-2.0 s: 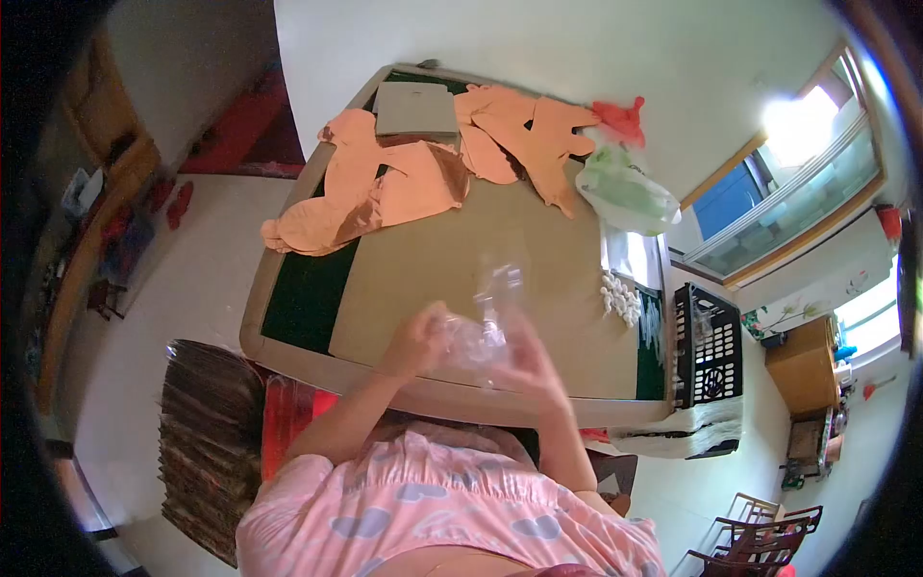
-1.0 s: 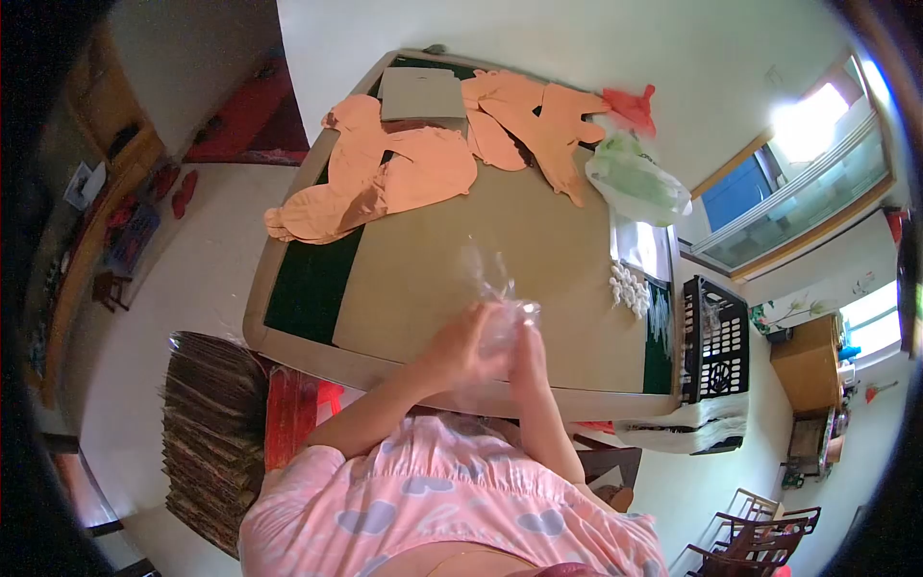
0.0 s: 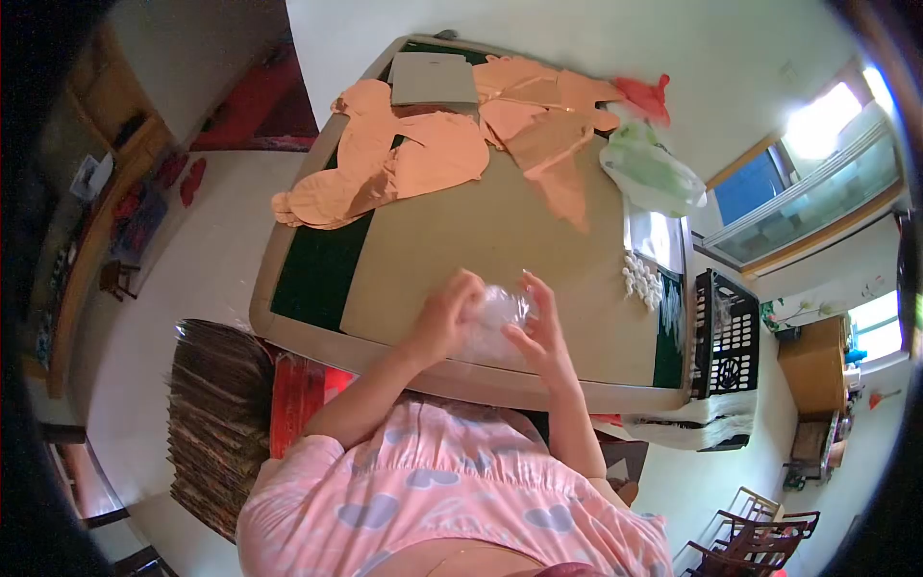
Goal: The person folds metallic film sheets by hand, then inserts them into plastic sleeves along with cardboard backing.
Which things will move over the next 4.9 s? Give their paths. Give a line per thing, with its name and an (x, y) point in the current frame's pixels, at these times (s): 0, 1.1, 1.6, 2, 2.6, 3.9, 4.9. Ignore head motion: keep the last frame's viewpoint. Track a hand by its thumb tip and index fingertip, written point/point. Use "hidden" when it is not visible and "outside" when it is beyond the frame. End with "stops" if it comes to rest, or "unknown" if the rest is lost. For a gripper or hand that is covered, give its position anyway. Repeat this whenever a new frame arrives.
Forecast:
clear plastic sleeve: (495, 317) (480, 292) (461, 259) (438, 257) (247, 245) hidden hidden
small copper foil sheet: (552, 151) (552, 151) (552, 151) (552, 151) (552, 151) (584, 128) (578, 124)
left hand: (471, 308)/(469, 294) (445, 272)/(450, 267) (395, 268)/(400, 264) (395, 267)/(396, 261) (224, 248)/(223, 247) (487, 262)/(495, 249) (490, 260)/(498, 245)
right hand: (501, 326)/(508, 291) (510, 255)/(503, 254) (521, 241)/(520, 241) (489, 238)/(489, 218) (586, 246)/(592, 233) (618, 116)/(615, 101) (579, 142)/(584, 130)

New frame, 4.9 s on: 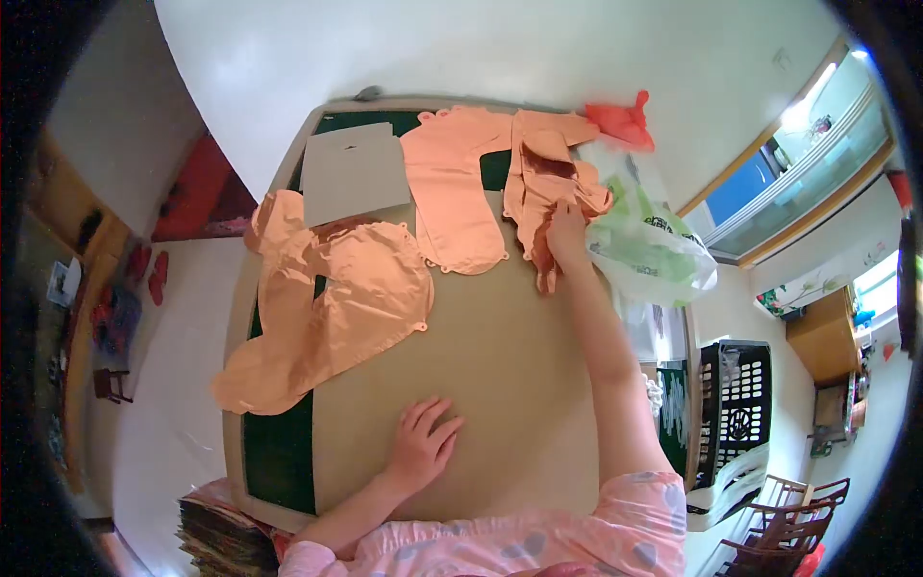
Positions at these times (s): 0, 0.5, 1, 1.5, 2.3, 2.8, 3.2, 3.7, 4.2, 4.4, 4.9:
large copper foil sheet: hidden hidden hidden hidden (471, 476) (479, 475) (481, 471) (499, 455) (522, 461) (511, 453) (506, 436)
large copper foil sheet: hidden hidden hidden hidden (347, 448) (374, 433) (361, 460) (383, 460) (342, 424) (310, 421) (288, 366)
left hand: (452, 438)/(458, 422) (455, 437)/(459, 422) (453, 438)/(459, 424) (424, 413)/(421, 386) (437, 522)/(443, 501) (378, 439)/(362, 409) (348, 459)/(325, 437) (420, 490)/(416, 473) (346, 456)/(327, 430) (339, 451)/(317, 429) (326, 374)/(301, 347)
right hand: (550, 218)/(555, 199) (607, 194)/(612, 180) (663, 193)/(664, 177) (580, 276)/(576, 256) (490, 411)/(488, 382) (519, 427)/(520, 401) (543, 435)/(541, 414) (538, 428)/(542, 421) (595, 446)/(597, 440) (588, 446)/(592, 441) (585, 444)/(591, 438)

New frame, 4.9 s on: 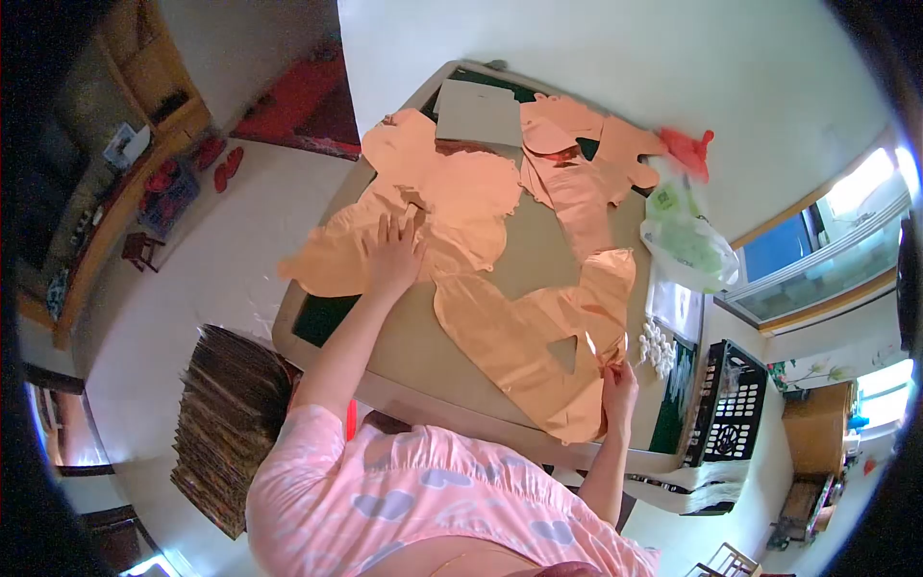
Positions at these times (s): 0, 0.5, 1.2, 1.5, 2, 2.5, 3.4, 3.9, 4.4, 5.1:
small copper foil sheet: (581, 199) (581, 199) (590, 215) (613, 272) (566, 323) (564, 330) (557, 314) (551, 292) stops
large copper foil sheet: (545, 346) (530, 341) (533, 343) (526, 309) (507, 295) (518, 302) (503, 289) (492, 275) stops
large copper foil sheet: (404, 216) (408, 190) stops
left hand: (421, 243)/(408, 217) (445, 201)/(441, 177) (500, 343)/(504, 310) (512, 290)/(522, 260) (477, 266)/(468, 234) (495, 328)/(505, 300) (508, 356)/(517, 323) (481, 315)/(485, 282) unknown
right hand: (609, 369)/(614, 367) (592, 283)/(599, 259) (608, 209)/(607, 215) (605, 297)/(605, 297) (557, 355)/(559, 351) (613, 324)/(616, 313) (588, 287)/(597, 268) (545, 316)/(551, 293) (540, 317)/(546, 294) (575, 225)/(570, 206)

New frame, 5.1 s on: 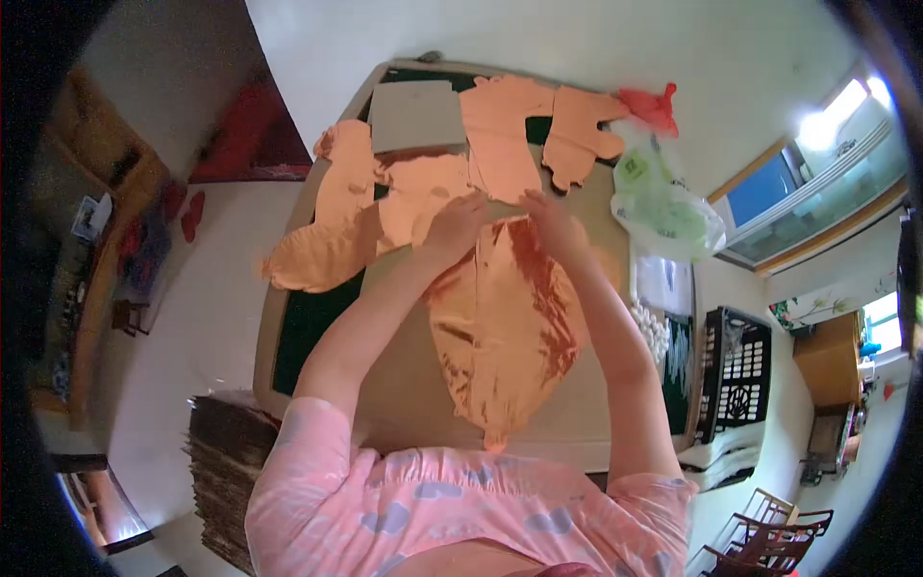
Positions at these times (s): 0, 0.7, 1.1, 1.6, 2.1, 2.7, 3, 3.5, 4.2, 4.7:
curved copper foil sheet: (499, 134) (499, 126) (497, 125) (498, 126) (498, 126) (498, 127) (499, 131) (528, 114) (709, 205) (684, 258)
left hand: (480, 228)/(484, 206) (492, 177)/(492, 163) (488, 182)/(492, 165) (490, 179)/(487, 174) (488, 168)/(485, 163) (482, 168)/(483, 153) (498, 172)/(496, 167) (501, 156)/(502, 126) (513, 152)/(504, 118) (517, 157)/(506, 133)
right hand: (536, 219)/(527, 199) (519, 176)/(520, 176) (520, 173)/(521, 172) (529, 166)/(532, 170) (512, 174)/(517, 168) (520, 168)/(526, 167) (527, 161)/(529, 164) (560, 124)/(560, 122) (788, 296)/(794, 285) (771, 291)/(774, 281)

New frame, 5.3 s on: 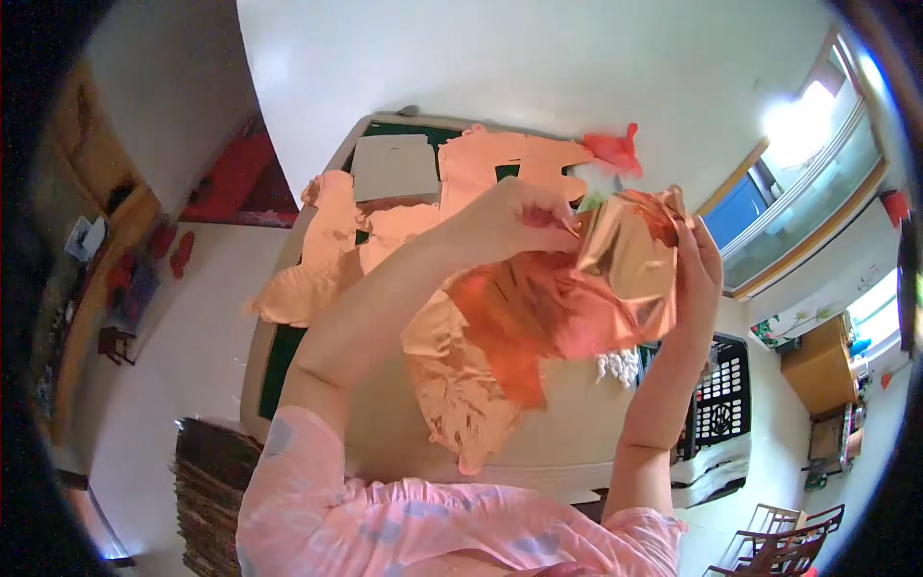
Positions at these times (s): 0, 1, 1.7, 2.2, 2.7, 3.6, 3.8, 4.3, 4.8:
curved copper foil sheet: (577, 288) (507, 339) (512, 319) (513, 336) (498, 335) (500, 340) stops
left hand: (568, 250)/(577, 216) (503, 319)/(506, 301) (523, 256)/(524, 238) (484, 373)/(494, 343) (455, 403)/(466, 394) (478, 415)/(489, 390) (469, 418)/(481, 394) (485, 402)/(495, 369) (485, 403)/(491, 371)
right hand: (679, 219)/(667, 203) (640, 268)/(637, 229) (607, 292)/(597, 255) (571, 269)/(561, 249) (544, 326)/(542, 305) (535, 354)/(536, 340) (532, 355)/(535, 340) (532, 357)/(535, 340) (544, 351)/(550, 344)

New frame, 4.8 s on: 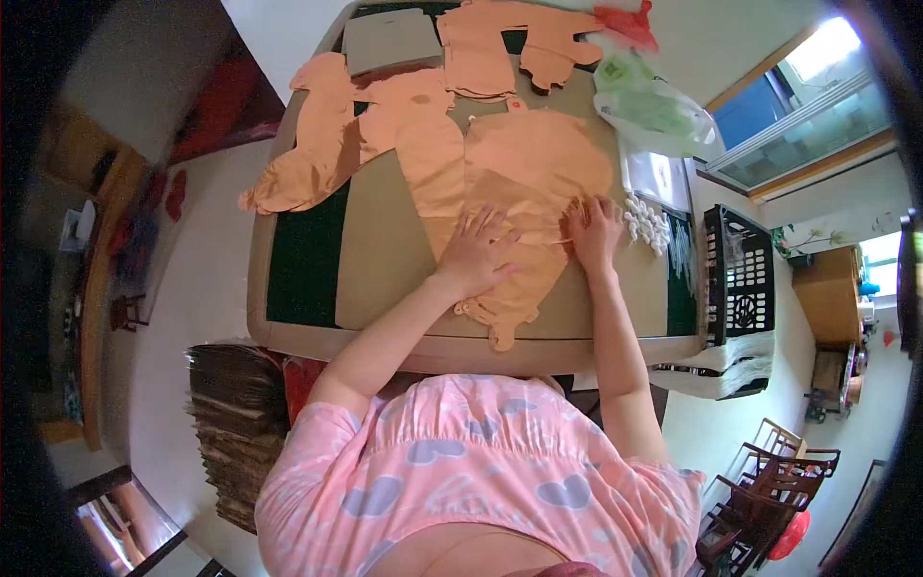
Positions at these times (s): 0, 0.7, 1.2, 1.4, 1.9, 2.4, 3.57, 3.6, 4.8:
curved copper foil sheet: (532, 193) (527, 182) (526, 179) (531, 172) (537, 170) (536, 166) (522, 173) (521, 173) (512, 171)
left hand: (514, 267)/(517, 231) (515, 267)/(517, 229) (515, 259)/(512, 223) (524, 219)/(523, 187) (520, 199)/(525, 173) stops
right hand: (574, 208)/(580, 202) (569, 209)/(571, 202) (535, 230)/(537, 204) (536, 232)/(537, 206) (553, 202)/(557, 186) (561, 110)/(578, 107) (541, 153)/(553, 141) (542, 151)/(553, 139) (533, 187)/(530, 164)

